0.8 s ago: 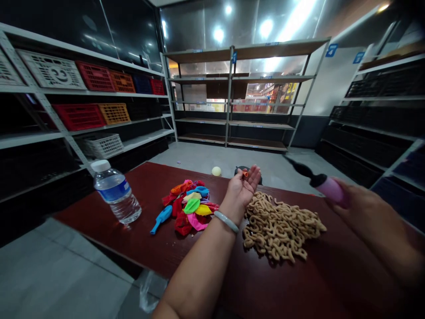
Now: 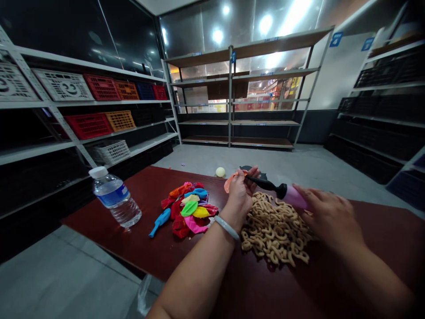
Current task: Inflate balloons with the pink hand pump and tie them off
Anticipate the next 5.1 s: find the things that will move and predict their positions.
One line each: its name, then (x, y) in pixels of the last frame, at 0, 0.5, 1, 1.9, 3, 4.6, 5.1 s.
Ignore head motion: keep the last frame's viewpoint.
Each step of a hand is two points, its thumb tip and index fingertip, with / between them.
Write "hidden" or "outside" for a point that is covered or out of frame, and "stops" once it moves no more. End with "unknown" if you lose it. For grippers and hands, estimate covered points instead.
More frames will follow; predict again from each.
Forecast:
peach balloon: (230, 182) (238, 183) (239, 181) (233, 178) (243, 176) (218, 185) (205, 179)
pink hand pump with black nozzle: (296, 198) (300, 198) (301, 200) (300, 201) (303, 198) (284, 211) (289, 210)
left hand: (239, 168)/(245, 173) (256, 172)/(256, 177) (251, 171)/(256, 170) (253, 169)/(252, 169) (269, 175)/(268, 175) (225, 166)/(237, 183) (222, 167)/(231, 180)
right hand: (302, 206)/(296, 186) (304, 207)/(297, 185) (298, 207)/(296, 186) (295, 209)/(294, 185) (302, 206)/(299, 184) (283, 219)/(279, 194) unknown

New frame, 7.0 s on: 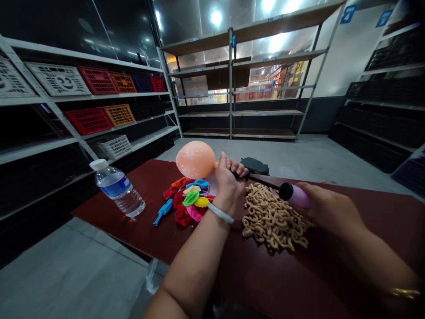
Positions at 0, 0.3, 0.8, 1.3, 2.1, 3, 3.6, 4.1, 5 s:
peach balloon: (196, 160) (196, 162) (217, 168) (193, 157) (209, 160) (221, 171) (192, 156) (222, 166) (200, 157)
pink hand pump with black nozzle: (300, 197) (302, 198) (290, 200) (300, 197) hidden (296, 199) (312, 195) (297, 198) (311, 199)
left hand: (221, 151)/(229, 168) (224, 152)/(231, 169) (247, 159)/(255, 179) (216, 151)/(224, 167) (237, 157)/(243, 174) (251, 165)/(261, 183) (222, 150)/(228, 166) (254, 164)/(263, 183) (230, 153)/(238, 171)
right hand: (292, 202)/(293, 186) (294, 203)/(298, 191) (282, 206)/(284, 191) (293, 203)/(293, 185) unknown

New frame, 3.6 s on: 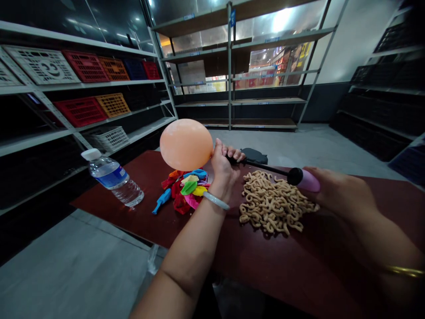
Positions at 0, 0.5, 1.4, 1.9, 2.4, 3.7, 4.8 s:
peach balloon: (187, 144) (219, 155) (196, 145) (217, 155) (188, 143) (195, 148) (185, 147)
pink hand pump with black nozzle: (309, 182) (294, 185) (308, 185) (295, 190) (308, 184) (308, 185) (314, 183)
left hand: (218, 138)/(225, 155) (251, 152)/(260, 171) (227, 140)/(234, 159) (255, 152)/(263, 172) (219, 139)/(227, 156) (235, 144)/(242, 161) (223, 142)/(230, 158)
right hand: (301, 186)/(303, 170) (284, 191)/(290, 173) (293, 189)/(299, 174) (279, 193)/(286, 177) (292, 188)/(299, 171) (292, 188)/(299, 171) (298, 188)/(303, 171)

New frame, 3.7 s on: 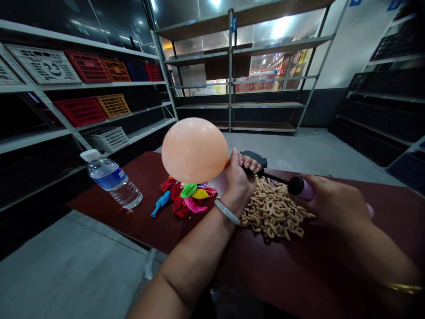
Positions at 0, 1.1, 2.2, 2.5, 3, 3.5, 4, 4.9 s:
peach balloon: (195, 151) (185, 149) (186, 152) (193, 155) (210, 152) (181, 146) (207, 156) (181, 149)
pink hand pump with black nozzle: (307, 190) (314, 187) (312, 188) (305, 190) (296, 193) (309, 188) (302, 190) (307, 188)
left hand: (235, 148)/(242, 164) (223, 145)/(230, 161) (224, 144)/(228, 161) (236, 148)/(241, 166) (257, 155)/(265, 177) (223, 140)/(228, 158) (249, 152)/(257, 173) (226, 144)/(231, 161)
right hand: (291, 192)/(299, 175) (297, 192)/(302, 176) (298, 193)/(300, 176) (289, 192)/(297, 174) (280, 196)/(285, 178) (294, 192)/(299, 175) (285, 195)/(293, 173) (293, 192)/(297, 175)

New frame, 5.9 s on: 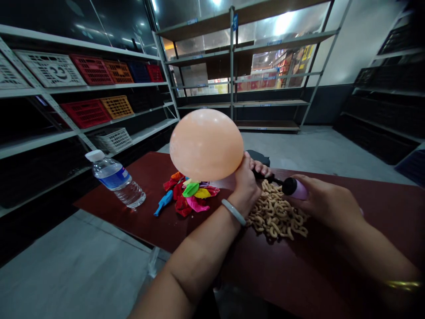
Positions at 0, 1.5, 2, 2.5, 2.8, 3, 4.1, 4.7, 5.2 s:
peach balloon: (207, 145) (180, 140) (209, 152) (211, 156) (211, 152) (201, 153) (332, 118) (369, 108) (258, 139)
pink hand pump with black nozzle: (301, 191) (315, 186) (309, 190) (305, 192) (304, 193) (324, 186) (394, 230) stops
left hand: (246, 150)/(252, 168) (226, 141)/(230, 158) (253, 154)/(260, 170) (257, 159)/(264, 174) (250, 157)/(258, 169) (240, 154)/(250, 158) (307, 186)/(302, 187) (316, 192)/(310, 197) (259, 149)/(256, 157)
right hand: (287, 195)/(291, 176) (297, 192)/(302, 174) (291, 193)/(298, 174) (287, 195)/(283, 175) (289, 196)/(283, 178) (307, 188)/(307, 172) (300, 179)/(294, 167) (309, 174)/(301, 169) (282, 181)/(289, 180)

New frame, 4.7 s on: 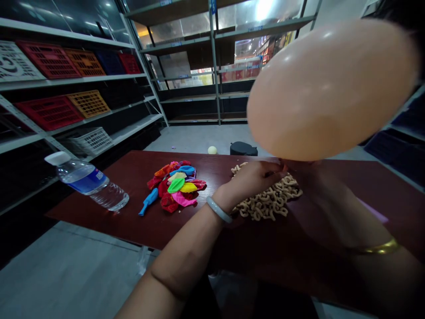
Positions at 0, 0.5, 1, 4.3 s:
peach balloon: (331, 90) (237, 129) (218, 123) (231, 106)
left hand: (289, 175)/(284, 181) (238, 139)/(236, 147) (229, 137)/(230, 143) (243, 143)/(246, 146)
right hand: (284, 159)/(278, 155) (264, 168)/(270, 167) (266, 164)/(270, 164) (242, 153)/(240, 154)

